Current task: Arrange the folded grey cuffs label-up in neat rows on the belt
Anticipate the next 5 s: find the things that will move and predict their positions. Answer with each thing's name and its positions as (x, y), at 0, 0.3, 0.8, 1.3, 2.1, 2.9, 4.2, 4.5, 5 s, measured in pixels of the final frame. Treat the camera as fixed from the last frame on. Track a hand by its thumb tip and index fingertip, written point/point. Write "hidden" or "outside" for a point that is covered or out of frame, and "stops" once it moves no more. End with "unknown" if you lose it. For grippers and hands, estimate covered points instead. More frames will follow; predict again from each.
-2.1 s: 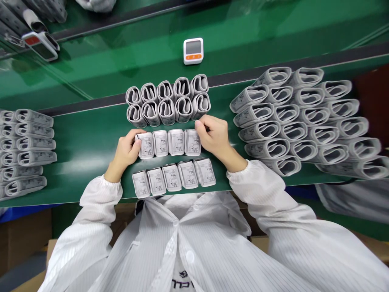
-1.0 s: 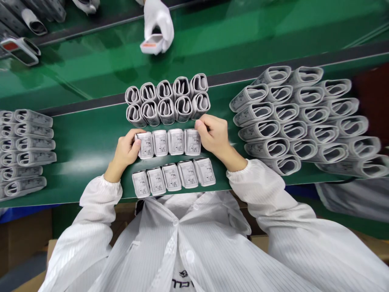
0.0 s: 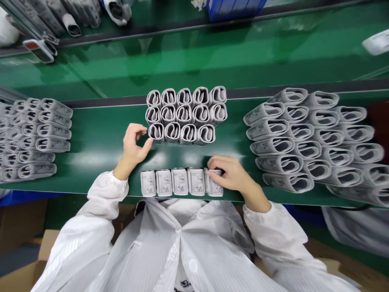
row of five folded grey cuffs: (180, 182) (184, 168) (188, 160) (188, 162) (186, 163) stops
left hand: (153, 138)/(146, 132) (147, 140)/(151, 147) (155, 136)/(150, 149) (152, 134)/(152, 147) stops
right hand: (205, 169)/(213, 173) (216, 154)/(221, 163) (225, 148)/(226, 154) (225, 146)/(228, 151) (223, 148)/(223, 157) stops

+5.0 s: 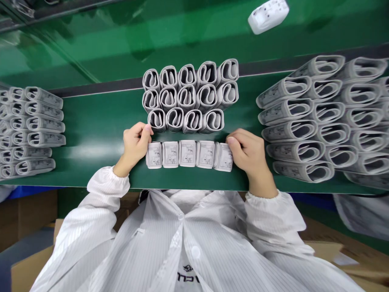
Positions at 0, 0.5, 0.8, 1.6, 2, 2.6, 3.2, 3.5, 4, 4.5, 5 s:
right hand: (228, 137)/(227, 147) (228, 137)/(227, 147) (228, 137)/(227, 146) (239, 136)/(233, 145) (247, 134)/(235, 144) (251, 134)/(235, 144) (249, 133)/(234, 144) (248, 133)/(234, 144) (250, 135)/(234, 144) (255, 137)/(234, 144) (255, 137)/(234, 144)

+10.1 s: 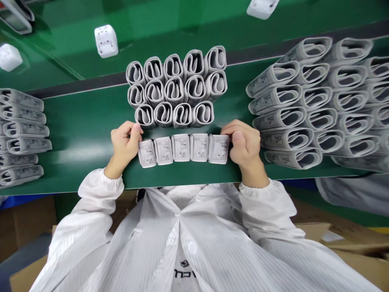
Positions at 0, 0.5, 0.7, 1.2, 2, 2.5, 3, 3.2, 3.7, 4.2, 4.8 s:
row of four folded grey cuffs: (173, 114) (173, 114) (173, 114) (173, 114) (173, 114) (173, 114) (173, 114) (173, 114) (161, 118) (155, 85) (136, 49)
row of five folded grey cuffs: (181, 148) (181, 148) (181, 147) (181, 147) (181, 148) (182, 147) (179, 143) (177, 146) (157, 155) (162, 132) (149, 96)
bunch of ten folded grey cuffs: (174, 78) (174, 78) (174, 78) (174, 78) (174, 78) (174, 78) (174, 78) (174, 78) (166, 95) (160, 64) (142, 32)
left hand: (137, 122)/(140, 135) (138, 121)/(139, 135) (138, 120)/(139, 135) (137, 120)/(139, 134) (135, 120)/(137, 132) (135, 119)/(138, 131) (120, 143)/(123, 144) (138, 179)/(138, 172) (151, 162)/(143, 147) (147, 142)/(127, 107) (156, 124)/(134, 84)
right hand: (235, 133)/(220, 140) (236, 132)/(221, 140) (235, 133)/(221, 140) (235, 132)/(221, 139) (230, 135)/(219, 141) (233, 137)/(219, 141) (226, 145)/(227, 150) (230, 133)/(229, 138) (182, 103)/(183, 83) (198, 114)/(205, 81) (178, 114)/(195, 68)

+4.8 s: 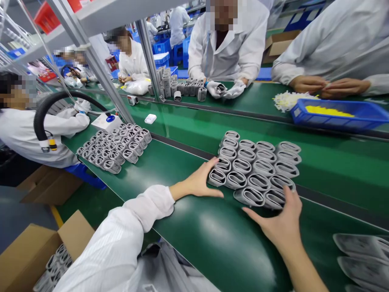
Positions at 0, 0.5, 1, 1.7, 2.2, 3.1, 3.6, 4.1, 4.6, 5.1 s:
row of four folded grey cuffs: (255, 161) (249, 127) (211, 125) stops
row of five folded grey cuffs: (248, 185) (240, 141) (203, 140) stops
bunch of ten folded grey cuffs: (260, 153) (256, 121) (217, 121) stops
batch of twenty folded grey cuffs: (366, 262) (366, 262) (366, 262) (342, 260) (273, 228) (288, 249) (285, 245) (271, 234) (266, 234) (271, 241)
left hand: (225, 196)/(221, 159) (225, 144)/(218, 126) (244, 185)/(253, 173) (257, 192)/(255, 174) (249, 182)/(259, 161) (237, 200)/(256, 190) (228, 201)/(252, 201) (201, 170)/(197, 154) (197, 171)/(201, 162) (194, 163)/(192, 154)
right hand: (245, 200)/(282, 181) (243, 152)/(267, 141) (294, 262)/(314, 239) outside/(354, 262) (208, 230)/(206, 202) (223, 242)/(222, 213) (237, 257)/(231, 237) (237, 216)/(232, 198) (230, 189)/(225, 182) (225, 207)/(226, 186)

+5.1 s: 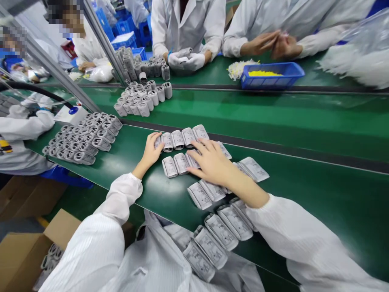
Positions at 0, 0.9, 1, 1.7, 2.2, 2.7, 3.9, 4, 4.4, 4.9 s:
batch of twenty folded grey cuffs: (204, 178) (196, 181) (198, 180) (205, 182) (203, 172) (202, 173) (207, 177) (206, 176) (205, 175) (204, 174)
left hand: (162, 141)/(161, 133) (175, 167)/(180, 156) (180, 164)/(183, 156) (186, 154)/(189, 153) (187, 145)/(186, 132) (179, 137)/(180, 133) (182, 145)/(180, 136) (181, 144)/(180, 135) (179, 139)/(178, 134) (180, 139)/(177, 133)
right hand: (186, 170)/(187, 154) (185, 225)/(182, 195) (179, 220)/(181, 192) (180, 211)/(183, 187) (192, 189)/(191, 166) (232, 149)/(238, 139) unknown

